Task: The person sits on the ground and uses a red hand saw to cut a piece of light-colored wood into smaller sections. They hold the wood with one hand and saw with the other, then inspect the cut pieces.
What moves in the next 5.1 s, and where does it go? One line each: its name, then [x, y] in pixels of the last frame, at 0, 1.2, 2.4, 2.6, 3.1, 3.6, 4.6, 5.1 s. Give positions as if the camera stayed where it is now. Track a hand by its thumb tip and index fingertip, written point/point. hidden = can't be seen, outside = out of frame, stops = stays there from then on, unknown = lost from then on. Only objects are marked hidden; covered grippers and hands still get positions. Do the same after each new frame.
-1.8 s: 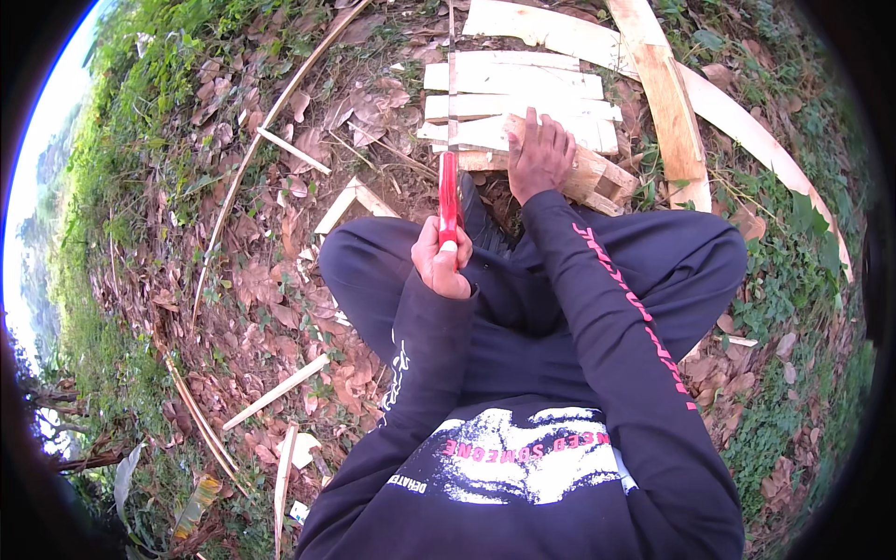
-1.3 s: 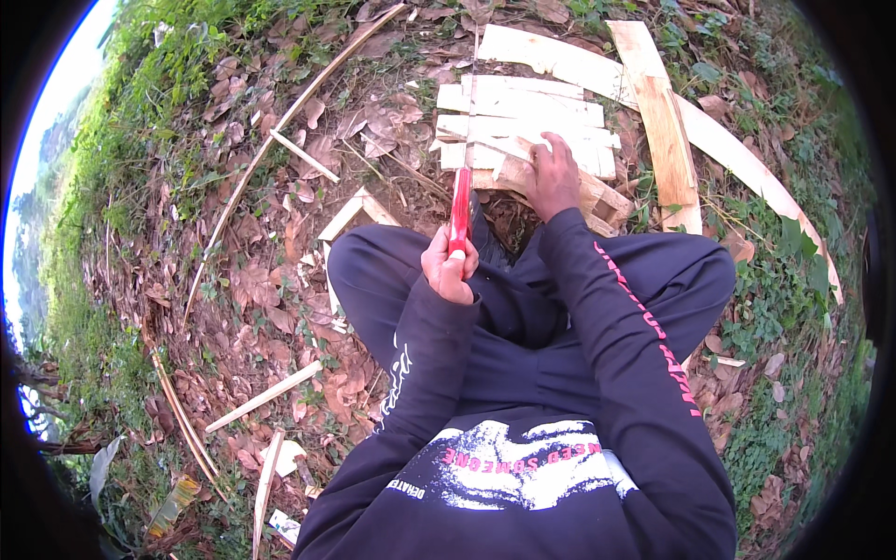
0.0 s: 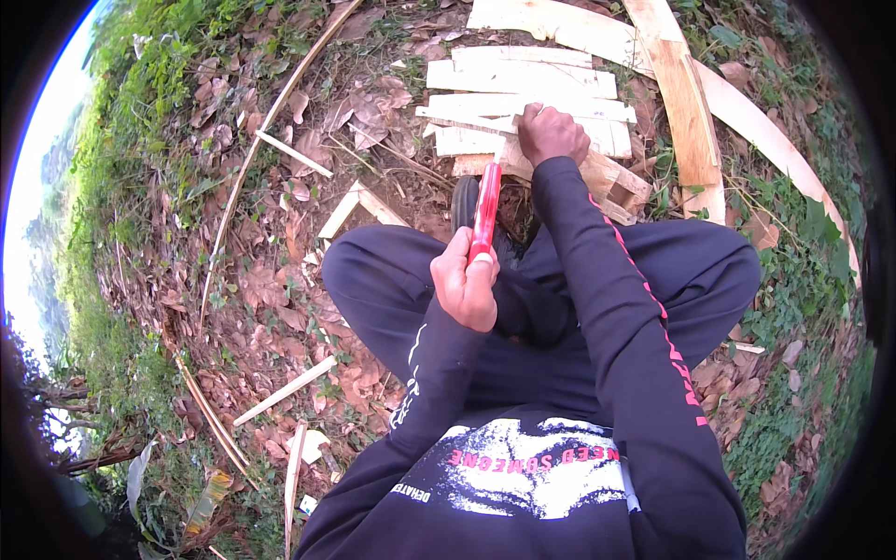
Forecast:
red-handled hand saw: [494, 165] [471, 197] [488, 211] [476, 213] [474, 201] [467, 199] [296, 207] [356, 183]
left hand: [483, 259]/[490, 261] [444, 292]/[452, 304] [469, 307]/[477, 309] [455, 310]/[464, 313] [446, 304]/[456, 315] [434, 293]/[446, 307] [302, 322]/[325, 304] [349, 240]/[365, 258]
right hand: [539, 104]/[545, 124] [515, 164]/[545, 115] [537, 108]/[548, 118] [539, 103]/[544, 120] [534, 101]/[540, 120] [535, 99]/[540, 118] [527, 151]/[537, 111] [524, 177]/[548, 132]

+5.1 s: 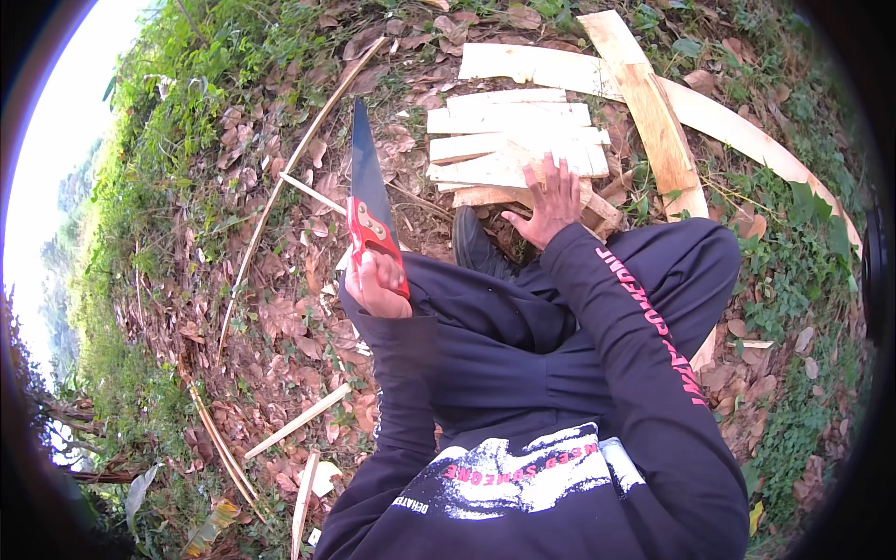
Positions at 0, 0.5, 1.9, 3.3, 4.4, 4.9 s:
red-handled hand saw: [370, 207] [366, 210] [392, 188] [444, 180] [455, 179] [451, 174]
light wooden frame with protruding slat: [540, 188] [532, 151] [524, 153] [520, 151] [524, 150] [527, 152]
left hand: [364, 254]/[377, 271] [366, 256]/[380, 271] [404, 252]/[402, 256] [443, 257]/[439, 252] [466, 253]/[463, 254] [463, 250]/[462, 251]
right hand: [516, 205]/[530, 161] [532, 167]/[510, 111] [509, 148]/[505, 135] [514, 147]/[514, 138] [484, 111]/[501, 96] [488, 119]/[505, 118]

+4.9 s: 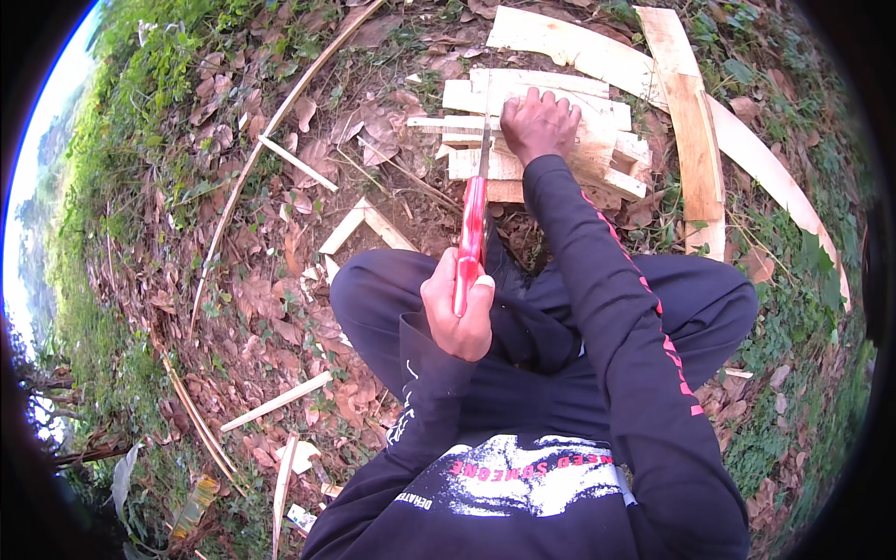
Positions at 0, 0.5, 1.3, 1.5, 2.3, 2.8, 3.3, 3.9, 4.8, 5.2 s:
red-handled hand saw: [479, 178] [475, 183] [448, 222] [453, 229] [449, 231] [431, 248] [446, 269] [480, 164] [432, 220] [452, 261]
left hand: [484, 276]/[481, 276] [471, 282]/[469, 284] [423, 321]/[431, 324] [433, 326]/[438, 331] [419, 331]/[424, 344] [398, 355]/[406, 359] [426, 381]/[428, 385] [466, 259]/[466, 266] [387, 321]/[395, 333] [433, 369]/[429, 370]

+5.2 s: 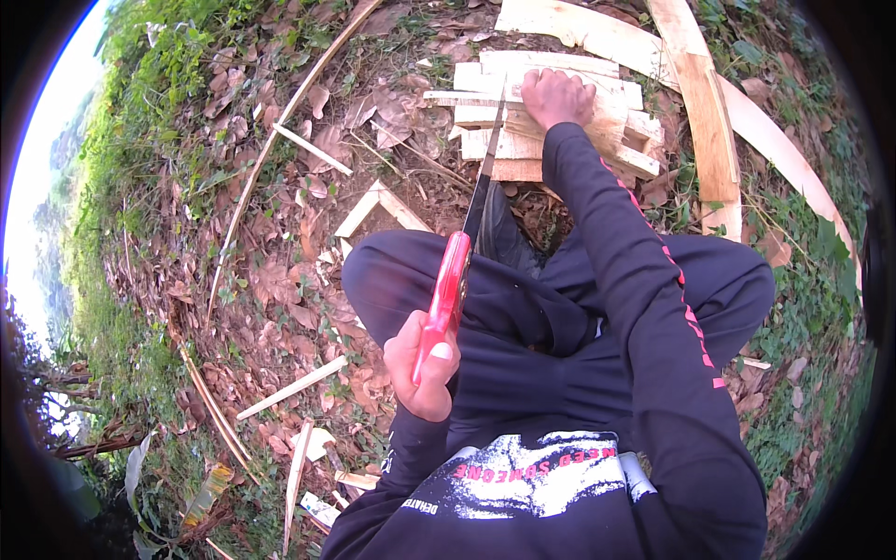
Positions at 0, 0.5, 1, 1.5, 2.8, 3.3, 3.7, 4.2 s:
red-handled hand saw: [463, 235] [468, 242] [445, 274] [484, 112] [475, 119] [477, 144] [485, 175] [467, 127]
left hand: [443, 343]/[441, 346] [453, 344]/[454, 344] [428, 386]/[428, 379] [469, 191]/[471, 192] [451, 186]/[457, 188] [460, 228]/[466, 238] [470, 274]/[473, 276] [446, 218]/[450, 223]

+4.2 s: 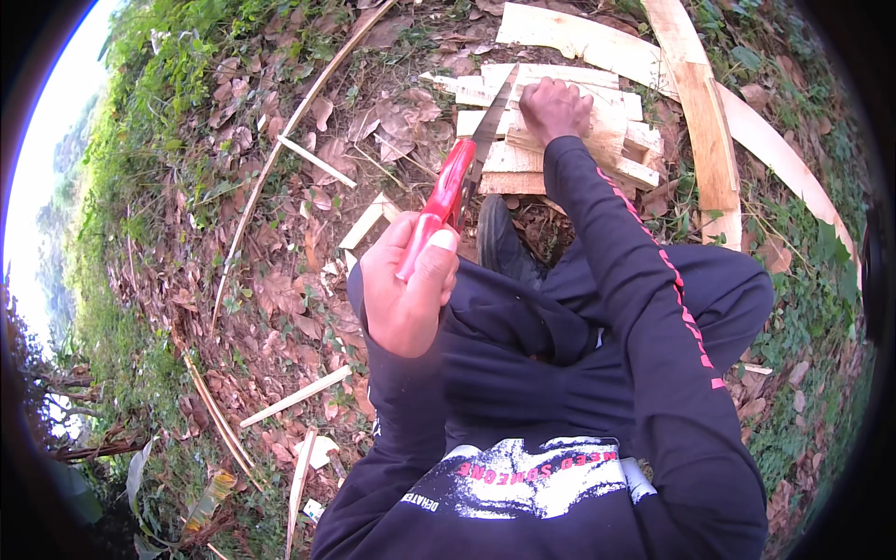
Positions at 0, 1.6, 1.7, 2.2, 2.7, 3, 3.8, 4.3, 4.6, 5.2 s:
red-handled hand saw: [468, 146] [329, 279] [321, 270] [364, 247] [417, 74] [454, 99] [489, 107] [486, 105] [494, 101] [494, 111]
left hand: [448, 235]/[452, 239] [308, 378]/[329, 372] [315, 353]/[337, 346] [332, 321]/[359, 308] [394, 147]/[419, 153] [442, 140]/[460, 172] [474, 141]/[488, 175] [474, 141]/[486, 174] [485, 140]/[497, 168] [484, 151]/[496, 180]
right hand: [537, 86]/[546, 92] [528, 107]/[532, 92] [540, 109]/[539, 98] [551, 119]/[554, 113] [548, 117]/[546, 110] [552, 119]/[554, 114] [549, 117]/[554, 114] [547, 125]/[555, 113] [547, 124]/[554, 114] [537, 89]/[555, 92]

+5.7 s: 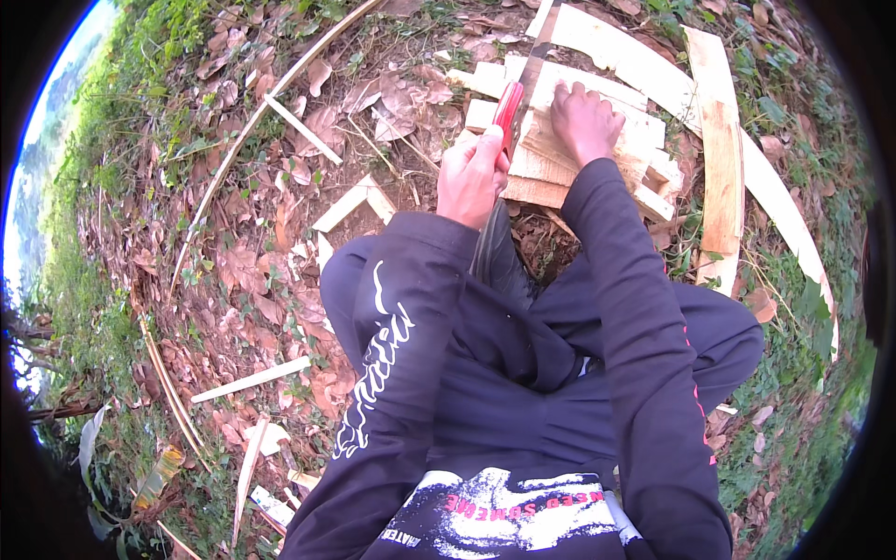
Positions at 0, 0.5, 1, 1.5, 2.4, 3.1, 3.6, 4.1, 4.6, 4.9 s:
red-handled hand saw: [518, 87] [525, 91] [529, 95] [525, 113] [519, 134] [529, 130] [519, 146] [528, 140] [504, 175] [511, 183]
left hand: [494, 128]/[504, 170] [502, 136]/[509, 173] [504, 138]/[510, 178] [502, 149]/[502, 194] [492, 176]/[495, 228] [501, 174]/[503, 224] [495, 193]/[496, 242] [500, 193]/[498, 240] [467, 225]/[475, 279] [484, 235]/[483, 284]

